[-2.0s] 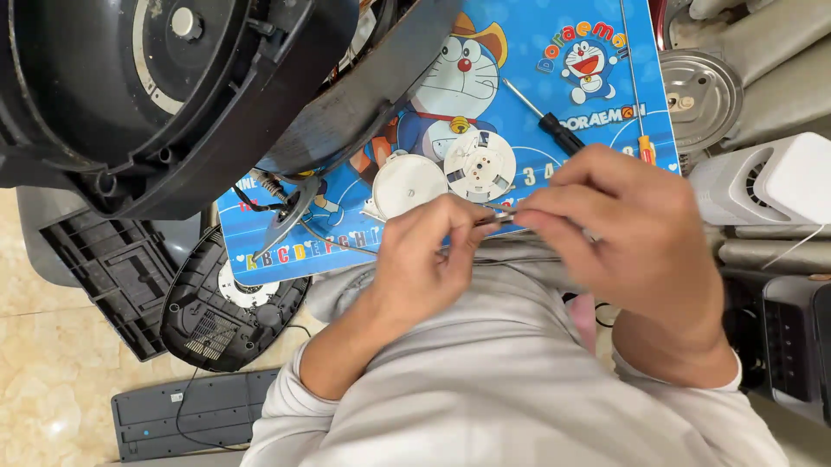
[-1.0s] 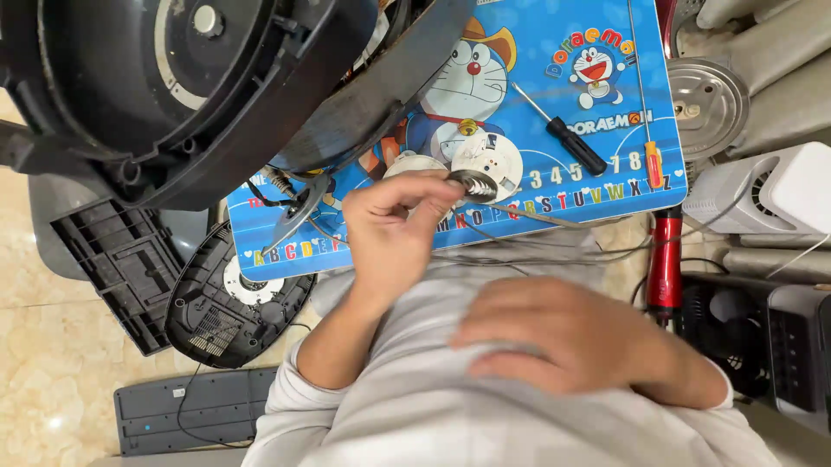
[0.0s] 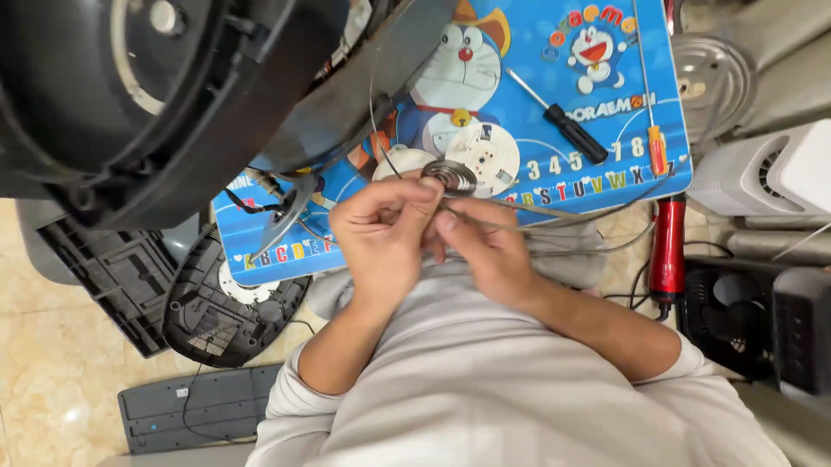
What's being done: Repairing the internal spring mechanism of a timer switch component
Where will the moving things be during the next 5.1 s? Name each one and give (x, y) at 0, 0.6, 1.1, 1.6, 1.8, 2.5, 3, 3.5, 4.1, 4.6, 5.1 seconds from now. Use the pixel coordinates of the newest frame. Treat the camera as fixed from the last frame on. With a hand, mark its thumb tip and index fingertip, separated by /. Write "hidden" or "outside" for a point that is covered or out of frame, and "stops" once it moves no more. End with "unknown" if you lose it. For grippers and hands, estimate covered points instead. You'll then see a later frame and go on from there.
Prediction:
coiled flat metal spring: (449, 178) (421, 178) (442, 200) (490, 216) (500, 217) (497, 208) (488, 209) (488, 213) (471, 190) (456, 171) (436, 143)
left hand: (432, 185)/(432, 195) (408, 192)/(381, 199) (430, 208)/(389, 213) (465, 221)/(428, 251) (472, 223)/(433, 253) (476, 223)/(437, 247) (460, 230)/(457, 240) (465, 221)/(451, 223) (472, 225)/(477, 217) (441, 185)/(430, 180) (421, 162)/(413, 159)
right hand: (445, 214)/(426, 233) (664, 224)/(643, 211) (779, 208)/(762, 216) (686, 221)/(699, 198) (561, 241)/(561, 210) (550, 206)/(528, 195) (541, 216)/(507, 214) (524, 211)/(497, 208) (494, 203)/(475, 199) (443, 295)/(444, 284) (417, 191)/(419, 197)

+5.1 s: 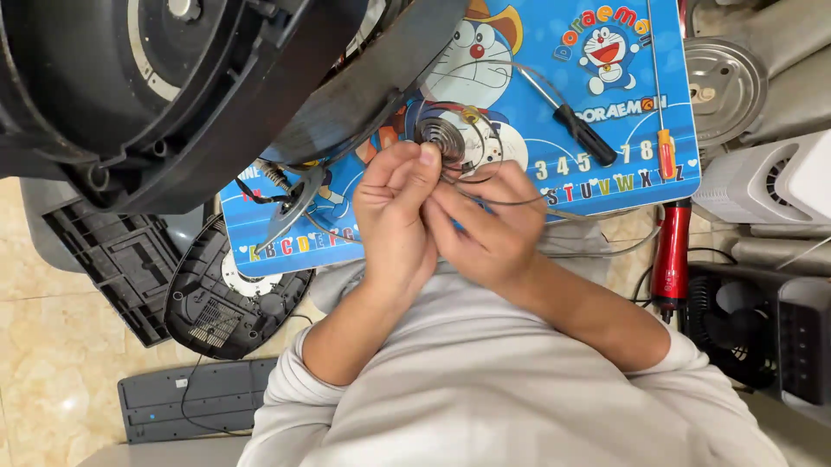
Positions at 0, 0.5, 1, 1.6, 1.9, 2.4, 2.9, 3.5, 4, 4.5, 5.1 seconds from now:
coiled flat metal spring: (443, 136) (444, 136) (403, 134) (451, 152) (421, 145) (433, 163) (489, 203) (503, 195) (503, 195) (491, 171) (458, 145)
left hand: (427, 156)/(419, 153) (426, 158)/(420, 156) (388, 154)/(380, 154) (442, 174)/(409, 197) (414, 170)/(382, 198) (418, 181)/(379, 192) (477, 213)/(471, 200) (481, 211)/(486, 187) (487, 211)/(495, 180) (471, 187)/(451, 179) (447, 160)/(427, 161)
right hand: (423, 184)/(424, 190) (435, 181)/(439, 194) (508, 208)/(519, 206) (600, 158)/(640, 149) (666, 137)/(702, 137) (793, 128)/(789, 115) (505, 206)/(518, 197) (522, 195)/(547, 160) (518, 193)/(537, 159) (506, 227)/(513, 245) (515, 190)/(552, 172)

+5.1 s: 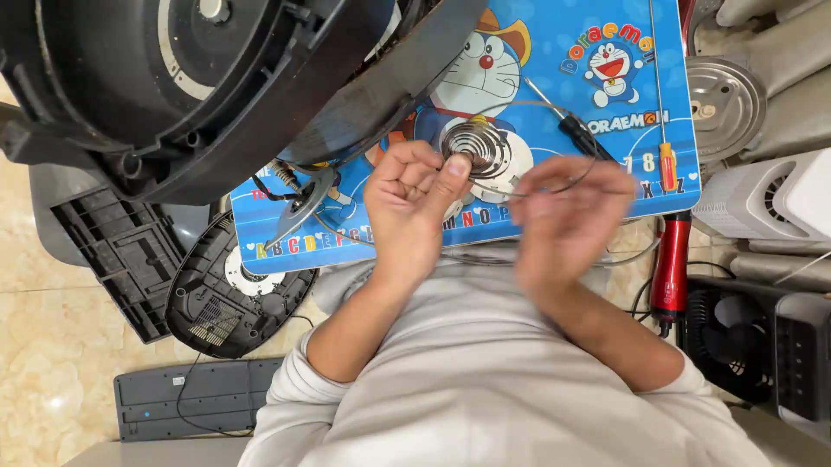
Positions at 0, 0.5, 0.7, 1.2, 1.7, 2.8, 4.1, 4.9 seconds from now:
coiled flat metal spring: (473, 149) (512, 180) (519, 193) (487, 158) (484, 164) (486, 174) (498, 172) (501, 174)
left hand: (461, 164)/(441, 164) (497, 199)/(474, 185) (502, 205)/(486, 196) (473, 169)/(459, 171) (466, 170)/(432, 176) (472, 180)/(454, 155) (503, 188)/(501, 183) (499, 183)/(497, 187)
right hand: (528, 195)/(564, 178) (569, 153)/(558, 146) (553, 179)/(530, 171) (465, 230)/(475, 227) (513, 223)/(506, 231) (543, 224)/(540, 216) (522, 185)/(525, 179) (518, 185)/(523, 181)

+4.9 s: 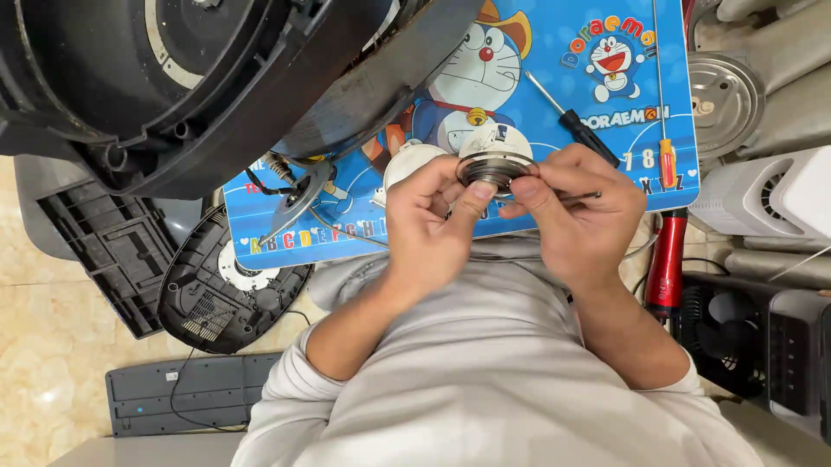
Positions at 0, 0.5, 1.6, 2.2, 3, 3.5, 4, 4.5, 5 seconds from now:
coiled flat metal spring: (495, 171) (481, 164) (488, 178) (497, 193) (465, 171) (465, 170) (506, 193) (499, 184) (492, 175)
left hand: (492, 179)/(490, 184) (477, 167)/(473, 164) (482, 189)/(452, 156) (499, 206)/(480, 173) (463, 185)/(429, 160) (466, 183)/(429, 167) (496, 198)/(477, 194) (484, 205)/(483, 188) (482, 188)/(457, 188)
right hand: (511, 182)/(516, 177) (530, 188)/(530, 155) (568, 181)/(543, 170) (518, 203)/(508, 181) (723, 162)/(671, 161) (826, 159)/(780, 160) (640, 161)/(639, 146) (499, 194)/(492, 187) (505, 201)/(523, 199)

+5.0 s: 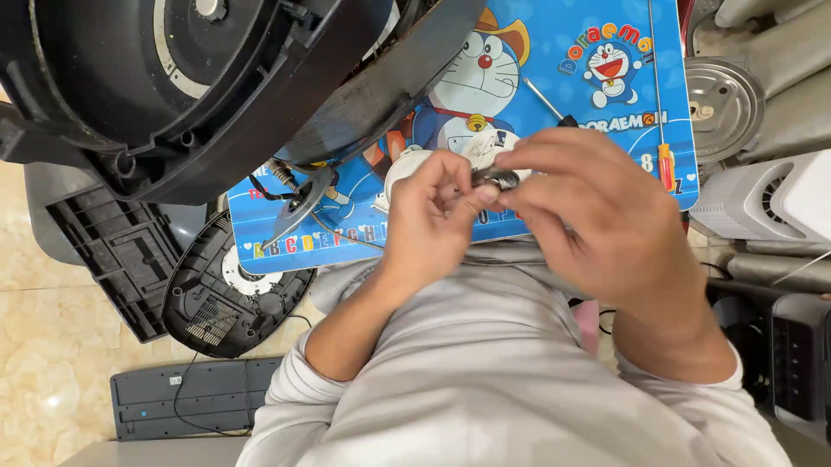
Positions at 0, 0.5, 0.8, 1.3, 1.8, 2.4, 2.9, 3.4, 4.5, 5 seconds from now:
coiled flat metal spring: (496, 179) (468, 156) (451, 153) (499, 182) (514, 191) (516, 199) (443, 141) (443, 145) (469, 160) (451, 162)
left hand: (486, 191)/(462, 191) (468, 158)/(460, 165) (460, 157)/(449, 163) (499, 195)/(465, 199) (507, 201)/(486, 209) (508, 207)/(470, 226) (443, 155)/(412, 180) (441, 154)/(413, 187) (470, 179)/(427, 194) (454, 176)/(414, 195)
right hand: (509, 204)/(527, 203) (461, 195)/(461, 198) (536, 180)/(562, 163) (572, 173)/(550, 153) (557, 189)/(522, 178) (550, 198)/(510, 181) (476, 206)/(491, 195) (456, 207)/(458, 216) (629, 175)/(631, 173) (733, 148)/(723, 149)

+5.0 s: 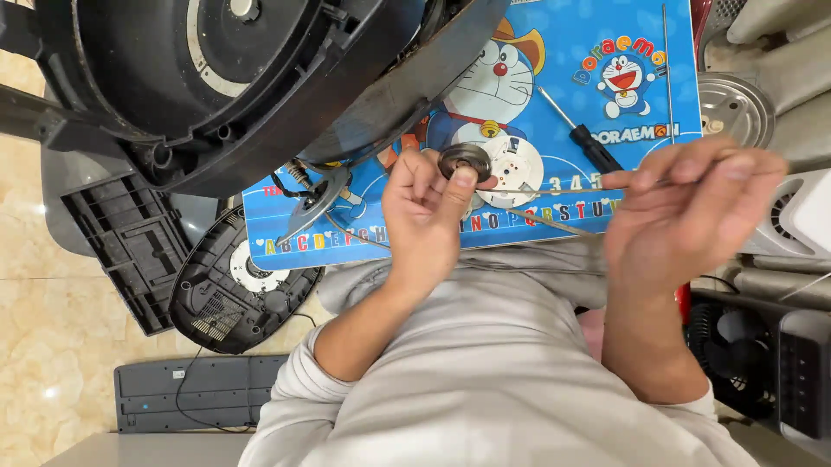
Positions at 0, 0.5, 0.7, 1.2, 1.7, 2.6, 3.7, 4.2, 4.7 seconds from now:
coiled flat metal spring: (465, 163) (495, 191) (499, 189) (514, 191) (509, 196) (483, 176) (504, 197) (501, 192) (483, 175)
left hand: (468, 177)/(428, 195) (490, 195)/(453, 215) (493, 197)/(465, 215) (491, 209)/(490, 214) (506, 209)/(493, 179) (478, 193)/(451, 170) (511, 197)/(503, 187) (504, 197)/(496, 190) (475, 179)/(461, 169)
right hand: (744, 159)/(734, 160) (514, 234)/(539, 199) (527, 208)/(539, 197) (535, 196)/(550, 191) (536, 203)/(549, 195) (750, 137)/(689, 180) (518, 178)/(517, 178) (513, 184)/(520, 177) (608, 188)/(582, 198)

